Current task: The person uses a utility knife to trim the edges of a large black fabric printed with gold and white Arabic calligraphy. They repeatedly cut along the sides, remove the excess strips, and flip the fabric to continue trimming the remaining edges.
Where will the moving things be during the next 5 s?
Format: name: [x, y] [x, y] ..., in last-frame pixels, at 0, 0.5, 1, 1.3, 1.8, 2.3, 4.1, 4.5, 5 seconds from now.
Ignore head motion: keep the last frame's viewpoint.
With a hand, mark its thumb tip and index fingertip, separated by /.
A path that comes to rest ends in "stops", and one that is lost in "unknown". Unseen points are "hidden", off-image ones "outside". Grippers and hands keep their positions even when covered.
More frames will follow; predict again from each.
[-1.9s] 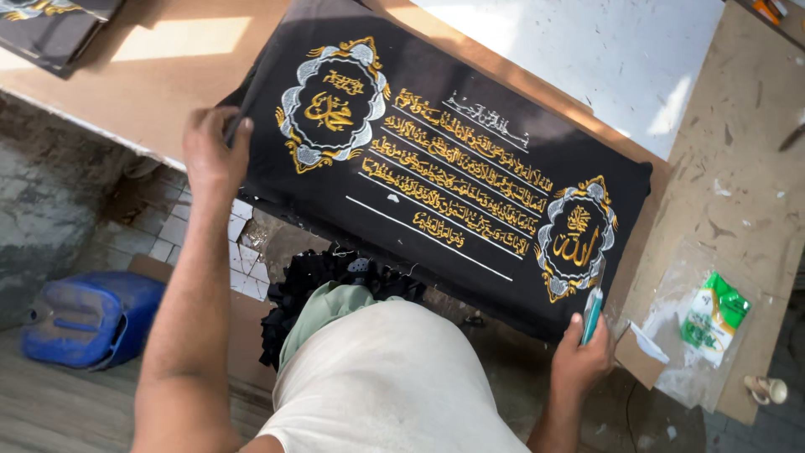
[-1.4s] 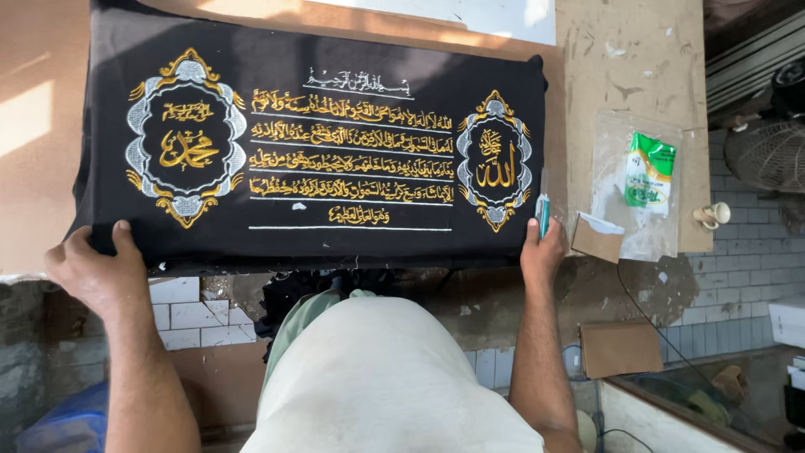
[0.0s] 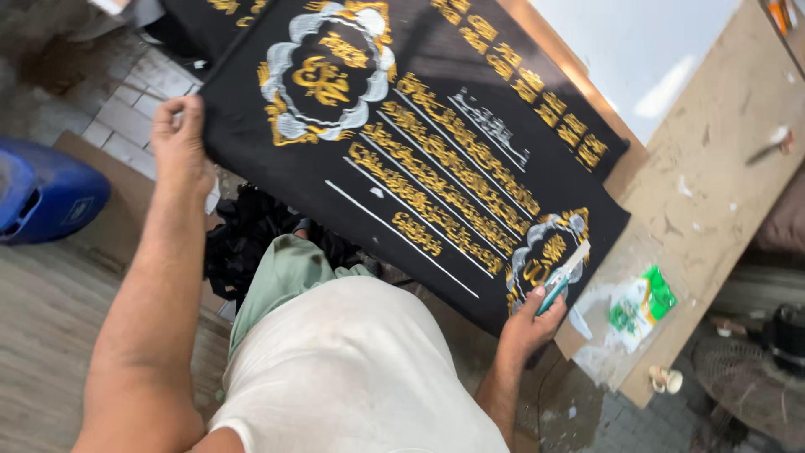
teal utility knife: [556, 289] [229, 114] [201, 119] [206, 120] [239, 146] [171, 109] [594, 418] [564, 447] [549, 400]
black calligraphy panel with two medallions: [421, 170] [431, 162] [417, 149] [414, 151] [404, 156] [417, 157] [439, 190] [463, 191] [485, 154]
black fabric strip: hidden hidden hidden hidden [23, 106] outside outside outside hidden
left hand: [193, 96]/[187, 99] [201, 106]/[204, 109] [192, 112]/[198, 115] [184, 109]/[182, 113] [155, 111]/[160, 118] [150, 126]/[165, 128] [348, 246]/[270, 245] [458, 288]/[410, 255] [349, 194]/[342, 177]
right hand: [539, 288]/[549, 287] [251, 142]/[226, 102] [236, 149]/[196, 118] [235, 148]/[195, 118] [271, 176]/[237, 145] [212, 149]/[171, 113] [589, 433]/[601, 418] outside/[573, 450] [539, 418]/[557, 407]

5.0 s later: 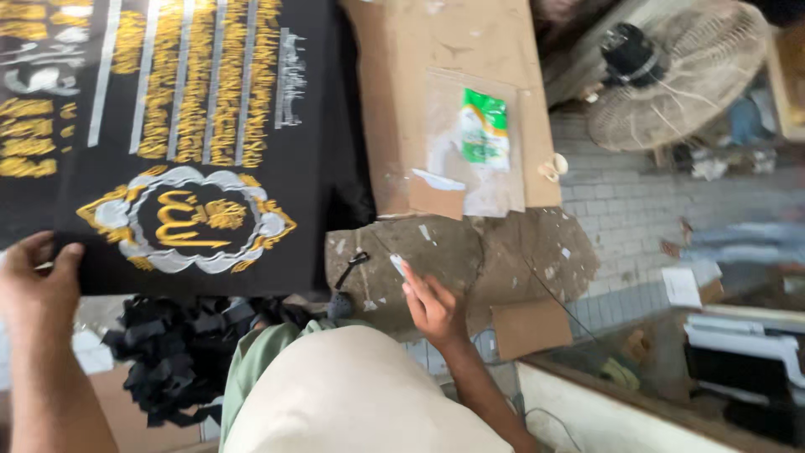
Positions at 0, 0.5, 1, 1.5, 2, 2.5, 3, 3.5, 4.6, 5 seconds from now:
teal utility knife: [399, 264] [153, 268] [72, 300] [62, 292] [367, 287] [406, 284] [324, 252] [196, 177] outside outside
black calligraphy panel with two medallions: [195, 113] [195, 97] [170, 97] [171, 100] [205, 116] [211, 133] [145, 137] [14, 177] [126, 147] [137, 142]
left hand: [83, 248]/[64, 238] [67, 282]/[80, 277] [63, 288]/[71, 287] [52, 297]/[55, 302] [65, 356]/[67, 358] [310, 272]/[310, 271] [110, 364]/[116, 359] outside outside outside
right hand: [408, 286]/[405, 264] [183, 281]/[149, 259] [119, 304]/[66, 299] [109, 297]/[65, 291] [382, 295]/[357, 283] [416, 297]/[408, 274] [326, 264]/[326, 237] [197, 190]/[205, 166] outside outside

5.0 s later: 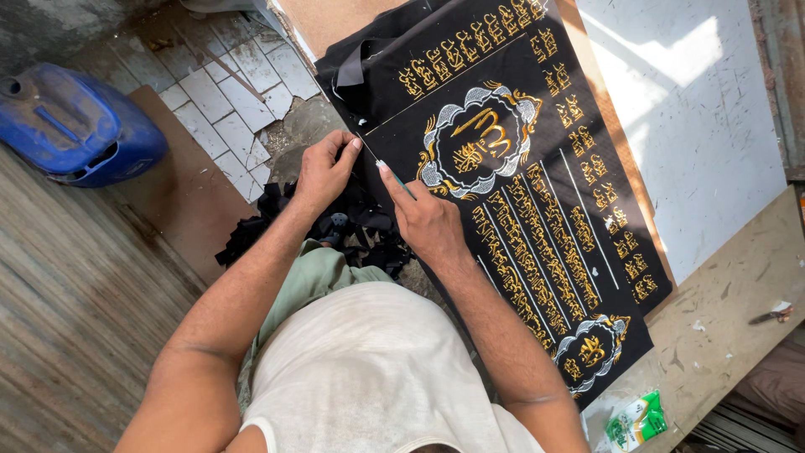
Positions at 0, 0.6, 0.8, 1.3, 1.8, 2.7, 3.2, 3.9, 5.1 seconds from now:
teal utility knife: [387, 172] [421, 227] [441, 259] [497, 347] outside outside [544, 412] [432, 308] outside
black calligraphy panel with two medallions: [528, 245] [521, 245] [521, 245] [521, 245] [521, 245] [556, 261] [575, 260] [587, 266] [569, 261]
black fabric strip: hidden [375, 192] [376, 210] [351, 238] [399, 334] hidden hidden hidden hidden
left hand: [358, 142]/[354, 144] [340, 141]/[335, 144] [320, 146]/[317, 149] [244, 150]/[239, 149] [373, 259]/[348, 248] [484, 278]/[481, 248] [408, 285]/[405, 280] [409, 272]/[405, 267] [453, 316]/[443, 305]
right hand: [394, 199]/[381, 167] [437, 261]/[422, 228] [455, 291]/[443, 260] [498, 367]/[489, 340] outside outside [537, 423]/[555, 413] [440, 332]/[433, 312] outside

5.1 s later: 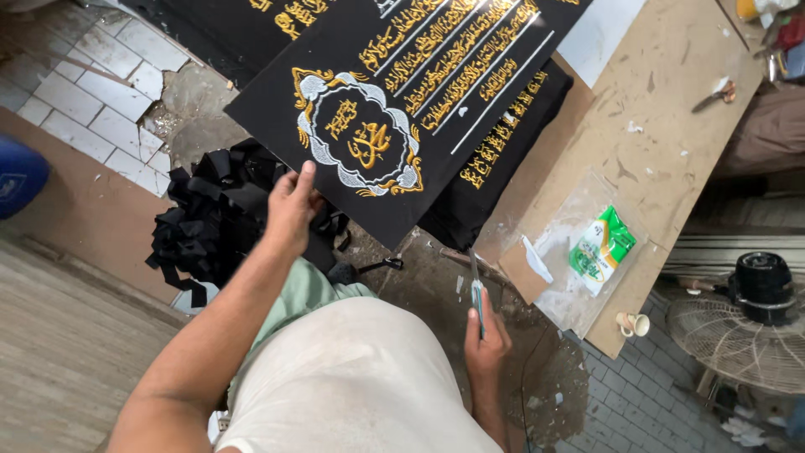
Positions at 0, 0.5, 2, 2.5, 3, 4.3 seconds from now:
teal utility knife: [478, 302] [490, 279] [502, 196] [517, 247] [509, 265] outside
black calligraphy panel with two medallions: [428, 69] outside hidden hidden hidden hidden
black panel with gold calligraphy grid: [503, 138] [503, 138] [353, 24] [338, 58] [350, 96] [322, 46]
left hand: [309, 163]/[313, 170] [251, 17]/[262, 13] unknown
right hand: [473, 311]/[482, 290] [483, 285]/[501, 269] [492, 201]/[500, 205] [507, 244]/[513, 249] [494, 262]/[505, 276] [94, 11]/outside

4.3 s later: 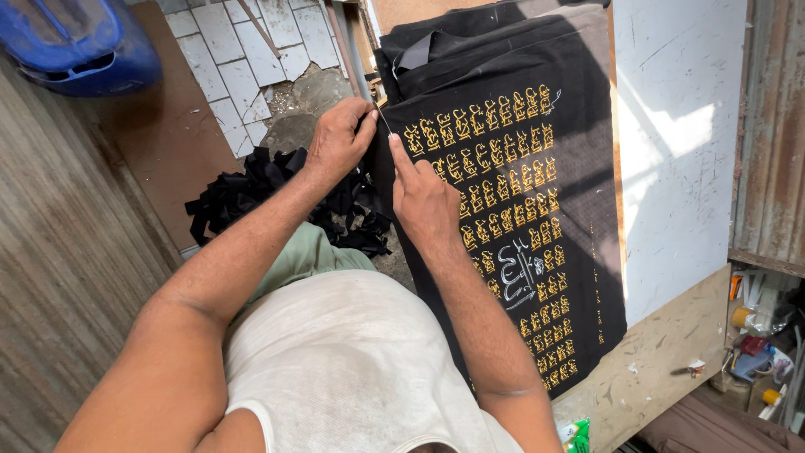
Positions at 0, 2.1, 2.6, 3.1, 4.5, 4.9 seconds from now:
teal utility knife: [392, 137] outside outside outside [408, 269] [406, 276]
black panel with gold calligraphy grid: [509, 252] [495, 307] [521, 300] [536, 303] [553, 281] [555, 287]
left hand: [374, 113]/[370, 112] [399, 276]/[355, 270] [464, 357]/[449, 305] [405, 293]/[402, 274] [395, 244]/[391, 242] [391, 242]/[385, 240]
right hand: [400, 173]/[393, 136] outside outside outside [411, 296]/[408, 271] [410, 304]/[406, 277]

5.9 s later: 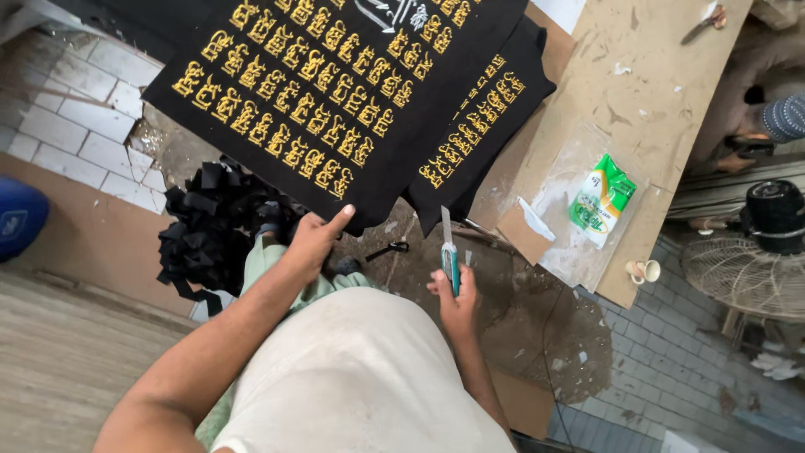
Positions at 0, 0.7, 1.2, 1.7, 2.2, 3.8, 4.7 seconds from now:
teal utility knife: [450, 262] [432, 145] [419, 76] [436, 209] [425, 292] outside [170, 48]
black panel with gold calligraphy grid: [346, 57] outside outside [373, 17] [348, 53] outside [255, 2]
black fabric strip: hidden hidden hidden hidden hidden [69, 17] [127, 56]
left hand: [352, 211]/[353, 220] outside outside unknown
right hand: [438, 271]/[442, 262] [415, 130]/[416, 138] [389, 52]/[407, 76] [419, 183]/[430, 194] [426, 271]/[423, 282] outside [199, 69]/[170, 48]

